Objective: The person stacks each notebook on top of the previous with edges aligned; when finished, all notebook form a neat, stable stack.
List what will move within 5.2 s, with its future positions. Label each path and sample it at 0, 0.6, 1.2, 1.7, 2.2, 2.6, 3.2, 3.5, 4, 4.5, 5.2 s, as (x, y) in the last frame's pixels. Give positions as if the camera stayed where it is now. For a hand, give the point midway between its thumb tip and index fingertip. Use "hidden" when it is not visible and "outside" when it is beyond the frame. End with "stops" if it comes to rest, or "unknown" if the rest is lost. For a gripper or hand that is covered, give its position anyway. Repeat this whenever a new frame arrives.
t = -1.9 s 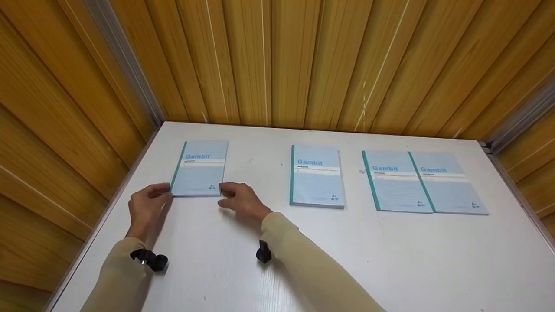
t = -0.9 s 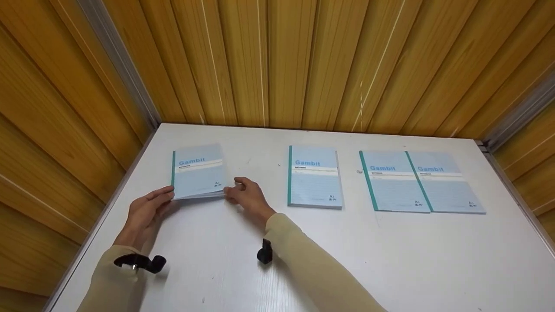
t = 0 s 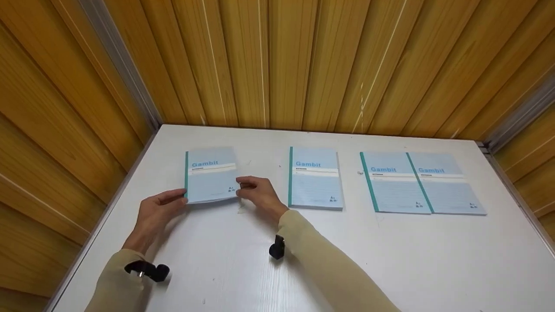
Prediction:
light blue notebook with green spine: (212, 173) (229, 167) (253, 163) (270, 165) (286, 168) (298, 171) (309, 173) (314, 174) stops
left hand: (190, 198) (207, 195) (233, 192) (250, 193) (267, 195) (278, 196) (291, 197) (295, 199) stops
right hand: (241, 189) (257, 183) (283, 182) (300, 184) (317, 190) (327, 192) (340, 195) (344, 197) (344, 201) stops

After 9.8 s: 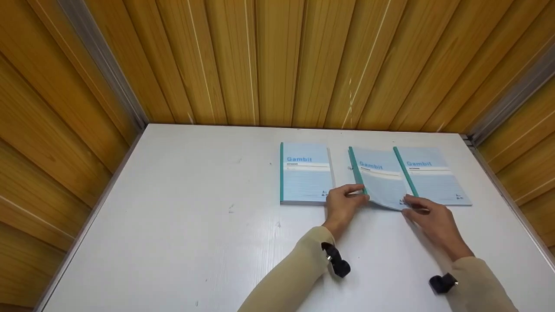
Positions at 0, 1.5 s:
left hand: (372, 196) (358, 193)

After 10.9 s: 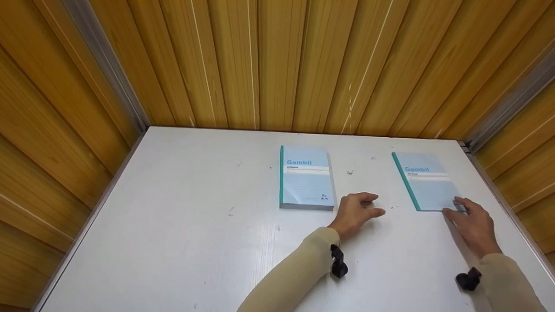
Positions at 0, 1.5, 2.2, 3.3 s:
light blue notebook with green spine: (428, 181) (405, 182) (399, 185) (396, 180)
right hand: (457, 206) (432, 211) (428, 212) (432, 205)

